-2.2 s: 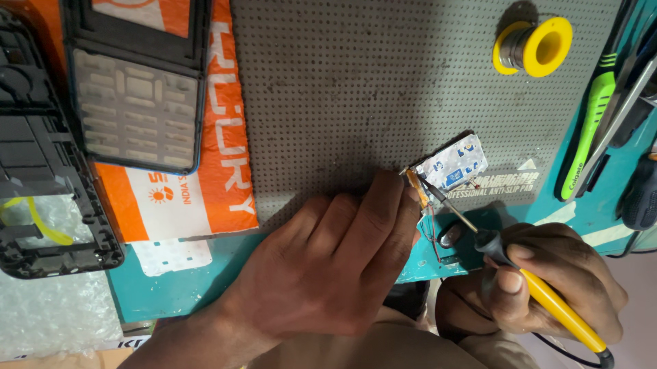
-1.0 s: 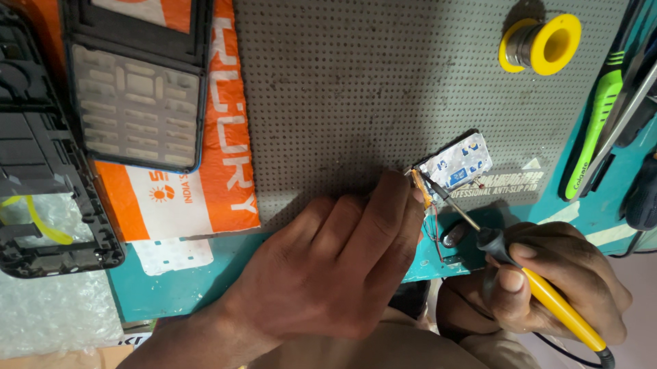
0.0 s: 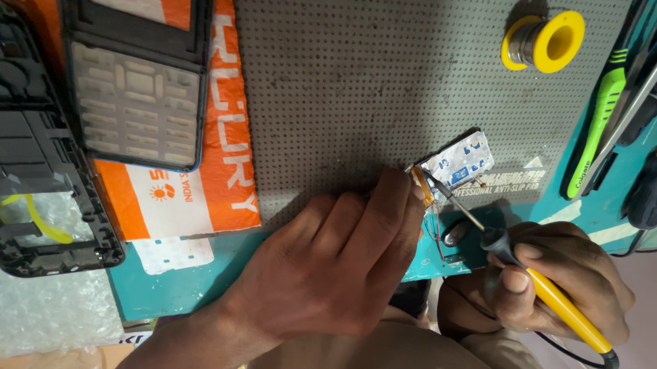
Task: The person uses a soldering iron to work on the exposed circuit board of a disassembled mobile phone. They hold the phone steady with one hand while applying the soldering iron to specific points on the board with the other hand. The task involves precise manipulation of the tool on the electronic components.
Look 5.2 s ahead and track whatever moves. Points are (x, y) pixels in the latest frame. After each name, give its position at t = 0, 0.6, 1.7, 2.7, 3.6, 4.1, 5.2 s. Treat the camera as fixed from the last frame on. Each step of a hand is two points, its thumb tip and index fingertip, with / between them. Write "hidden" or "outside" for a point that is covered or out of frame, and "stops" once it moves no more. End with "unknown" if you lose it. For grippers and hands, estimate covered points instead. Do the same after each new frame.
yellow-handled soldering iron: (529, 271) (527, 273) (545, 282) (543, 282) (536, 281) (533, 281) (523, 275)
left hand: (393, 223)/(400, 186) (394, 229)/(400, 191) (405, 228)/(408, 193) (409, 252)/(408, 234) (408, 248)/(407, 232) stops
right hand: (515, 270)/(535, 247) (512, 266)/(534, 250) (537, 290)/(553, 265) (536, 286)/(554, 263) (525, 280)/(541, 256) (520, 279)/(541, 258) (508, 269)/(535, 252)

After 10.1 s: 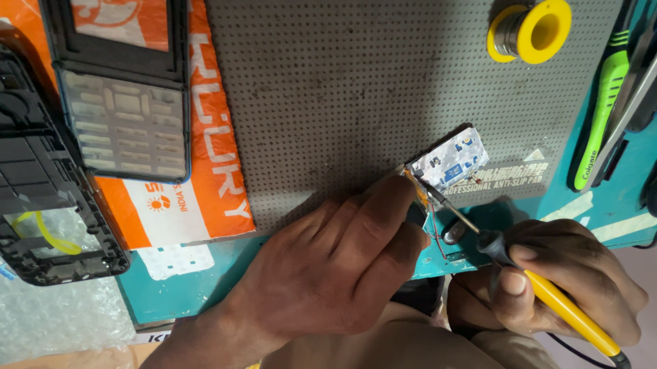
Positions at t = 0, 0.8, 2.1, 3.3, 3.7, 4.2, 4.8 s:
yellow-handled soldering iron: (526, 272) (527, 275) (530, 278) (533, 281) (535, 286) stops
right hand: (508, 271)/(535, 252) (510, 277)/(536, 258) (515, 275)/(535, 256) (520, 279)/(541, 260) (523, 285)/(540, 265) (523, 286)/(540, 267) (524, 287)/(543, 269)

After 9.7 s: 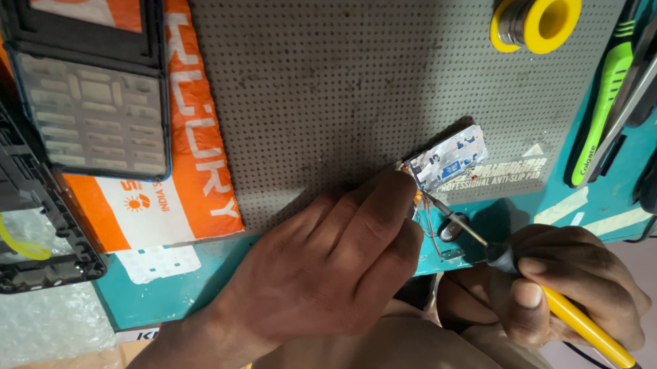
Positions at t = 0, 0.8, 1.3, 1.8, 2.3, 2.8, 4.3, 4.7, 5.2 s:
left hand: (398, 239)/(394, 224) (396, 238)/(392, 223) (393, 240)/(394, 224) (394, 242)/(392, 221) (396, 238)/(388, 222) (392, 236)/(383, 224) (389, 249)/(381, 232) (383, 254)/(374, 237) (382, 254)/(370, 239)
right hand: (523, 283)/(539, 267) (523, 289)/(542, 268) (516, 280)/(539, 259) (517, 279)/(538, 258) (514, 280)/(537, 253) (514, 277)/(540, 250) (517, 280)/(537, 261) (518, 277)/(537, 259) (525, 278)/(548, 261)

